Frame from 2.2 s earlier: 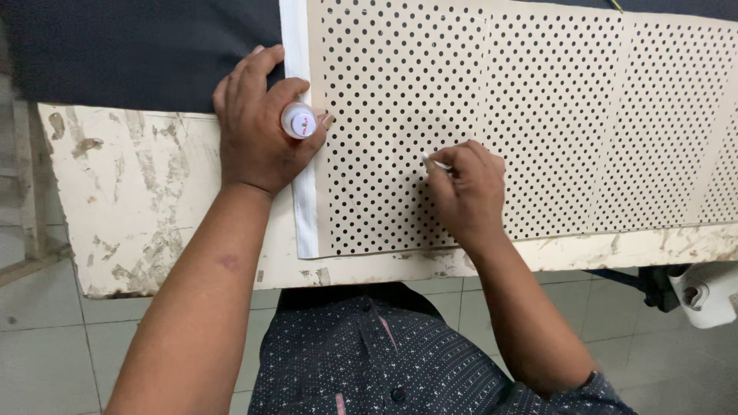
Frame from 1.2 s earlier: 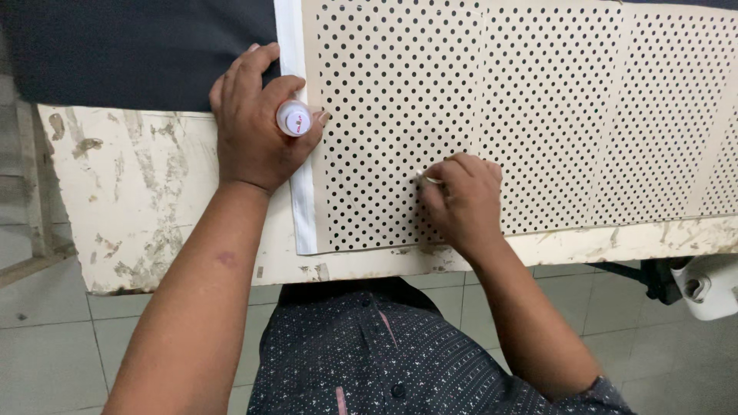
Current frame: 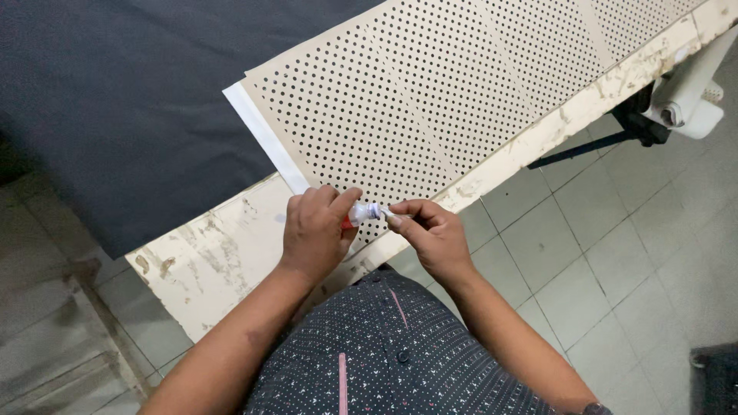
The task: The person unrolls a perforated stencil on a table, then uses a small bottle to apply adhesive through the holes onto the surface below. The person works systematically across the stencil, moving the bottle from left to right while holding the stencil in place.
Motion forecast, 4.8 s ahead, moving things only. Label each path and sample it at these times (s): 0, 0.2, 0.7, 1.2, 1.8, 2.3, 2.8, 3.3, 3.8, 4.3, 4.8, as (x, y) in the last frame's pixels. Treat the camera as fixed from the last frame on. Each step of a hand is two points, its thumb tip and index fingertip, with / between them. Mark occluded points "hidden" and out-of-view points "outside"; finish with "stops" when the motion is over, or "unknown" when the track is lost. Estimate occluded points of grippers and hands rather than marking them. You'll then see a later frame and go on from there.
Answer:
small plastic bottle with red label: (359, 214) (361, 214) (350, 212) (296, 191) (297, 190) (299, 191) (299, 192) (299, 191) (296, 191) (284, 178) (281, 169)
small whitish applicator wad: (390, 214) (388, 216) (369, 227) (393, 172) (388, 167) (420, 160) (394, 157) (418, 144) (406, 166) (421, 178) (410, 133)
left hand: (353, 224)/(358, 193) (351, 218)/(360, 190) (335, 213)/(344, 184) (316, 188)/(296, 162) (316, 186)/(296, 160) (318, 185)/(299, 160) (318, 185)/(299, 162) (316, 184)/(298, 160) (313, 185)/(295, 159) (304, 174)/(283, 151) (307, 164)/(271, 141)
right hand: (396, 221)/(393, 212) (388, 222)/(386, 213) (372, 229)/(365, 227) (395, 174)/(397, 170) (391, 170)/(392, 167) (412, 162)/(413, 158) (395, 161)/(397, 159) (407, 140)/(410, 137) (410, 169)/(407, 166) (424, 180)/(420, 175) (414, 138)/(414, 132)

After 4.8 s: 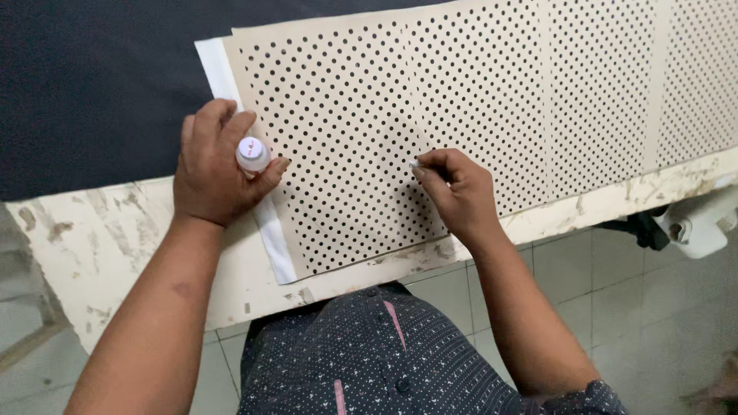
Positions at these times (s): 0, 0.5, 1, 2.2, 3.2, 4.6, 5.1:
small whitish applicator wad: (416, 165) (388, 158) (391, 146) (389, 116) (378, 95) (365, 71) (372, 75)
right hand: (418, 172)/(421, 164) (394, 158)/(395, 153) (393, 145)/(399, 141) (384, 113)/(389, 112) (376, 91)/(382, 91) (369, 72)/(373, 72) (375, 73)/(378, 74)

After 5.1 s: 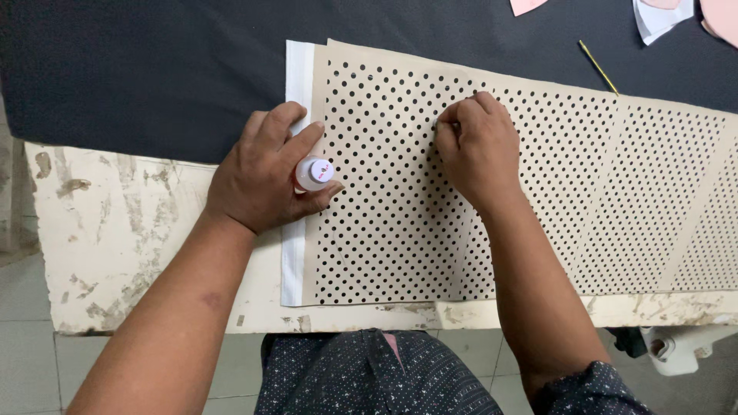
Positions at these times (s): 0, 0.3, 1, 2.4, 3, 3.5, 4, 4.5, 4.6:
small plastic bottle with red label: (314, 173) (313, 173) (314, 174) (306, 137) (382, 301) (447, 293) (436, 262) (365, 207) (363, 208)
small whitish applicator wad: (441, 123) (462, 108) (439, 108) (456, 300) (443, 315) (466, 281) (485, 269) (546, 181) (542, 175)
left hand: (341, 190)/(316, 128) (342, 189)/(317, 129) (337, 190)/(318, 129) (348, 157)/(326, 112) (397, 324)/(389, 280) (446, 312)/(450, 274) (440, 270)/(440, 239) (398, 203)/(372, 179) (394, 202)/(370, 179)
right hand: (444, 122)/(447, 124) (465, 107)/(467, 113) (444, 106)/(447, 109) (461, 300)/(456, 289) (450, 325)/(444, 307) (473, 288)/(466, 274) (492, 269)/(484, 258) (546, 179)/(544, 172) (543, 171)/(543, 166)

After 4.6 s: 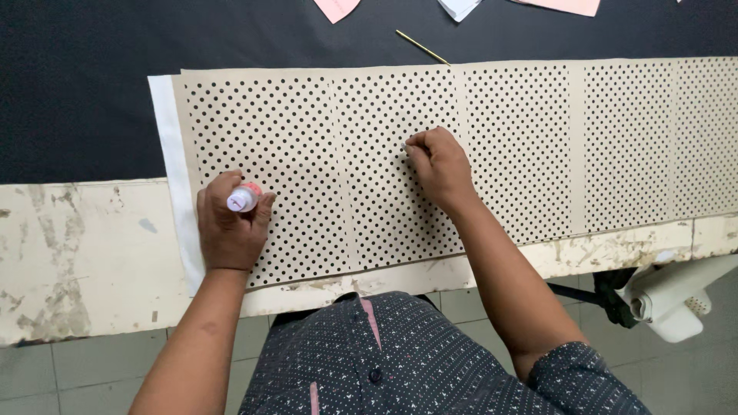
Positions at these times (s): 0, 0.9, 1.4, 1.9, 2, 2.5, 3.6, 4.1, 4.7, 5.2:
small whitish applicator wad: (408, 146) (401, 140) (396, 148) (389, 143) (392, 148) (393, 158) (395, 166) (385, 163) (407, 156) (387, 172)
right hand: (405, 142)/(408, 139) (394, 136)/(397, 133) (390, 141)/(396, 141) (386, 140)/(390, 137) (386, 142)/(390, 139) (389, 152)/(396, 150) (390, 164)/(394, 160) (381, 154)/(386, 154) (398, 153)/(405, 154) (382, 164)/(389, 164)

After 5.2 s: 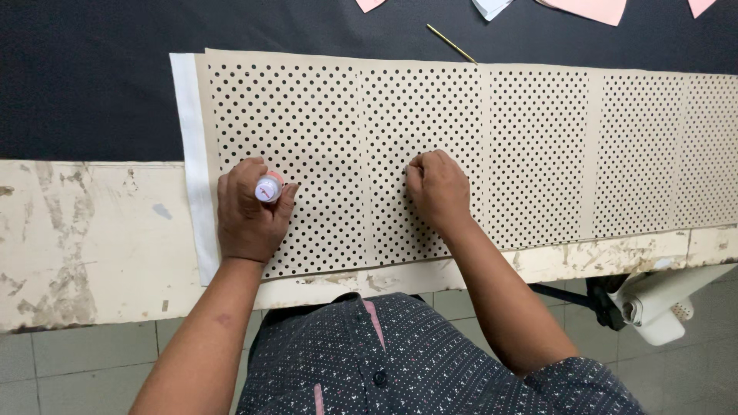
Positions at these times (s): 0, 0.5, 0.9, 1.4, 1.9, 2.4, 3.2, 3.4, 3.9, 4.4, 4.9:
small whitish applicator wad: (408, 168) (410, 170) (415, 185) (411, 179) (431, 184) (412, 193) (414, 184) (414, 178) (406, 172) (426, 203) (413, 206)
right hand: (404, 159)/(410, 160) (406, 161)/(414, 161) (413, 181)/(419, 182) (405, 175)/(412, 175) (430, 183)/(433, 181) (408, 191)/(417, 190) (413, 186)/(417, 185) (416, 180)/(419, 179) (408, 169)/(412, 170) (429, 208)/(427, 202) (414, 206)/(418, 204)

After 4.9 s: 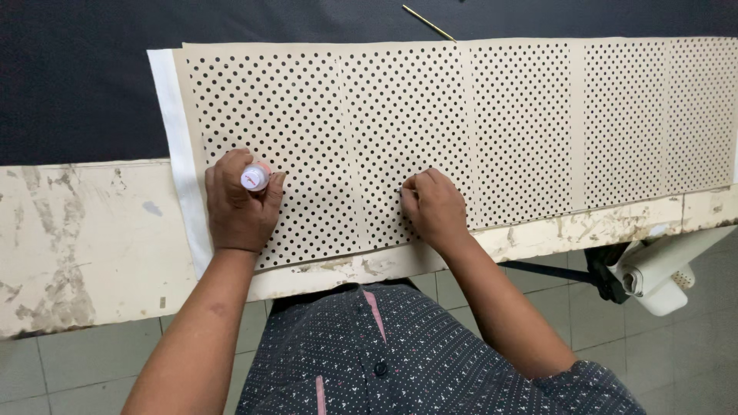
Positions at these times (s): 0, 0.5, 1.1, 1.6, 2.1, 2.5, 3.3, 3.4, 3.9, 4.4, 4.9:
small plastic bottle with red label: (256, 176) (255, 177) (255, 177) (254, 178) (254, 177) (254, 178) (252, 177) (250, 177) (229, 169) (375, 243) (387, 255)
small whitish applicator wad: (404, 189) (399, 185) (422, 192) (406, 202) (405, 201) (411, 190) (431, 155) (442, 163) (436, 187) (432, 240) (415, 252)
left hand: (285, 171)/(250, 149) (285, 172)/(250, 150) (284, 172)/(251, 152) (284, 173)/(249, 154) (283, 174)/(249, 153) (283, 174)/(249, 153) (281, 173)/(248, 153) (279, 172)/(246, 152) (257, 176)/(227, 149) (379, 260)/(373, 230) (378, 269)/(389, 241)
right hand: (405, 188)/(408, 187) (400, 189)/(406, 187) (420, 195)/(425, 195) (405, 202)/(410, 203) (405, 202)/(409, 203) (409, 191)/(413, 191) (437, 158)/(439, 160) (446, 161)/(445, 161) (440, 192)/(434, 184) (439, 242)/(431, 233) (417, 254)/(410, 252)

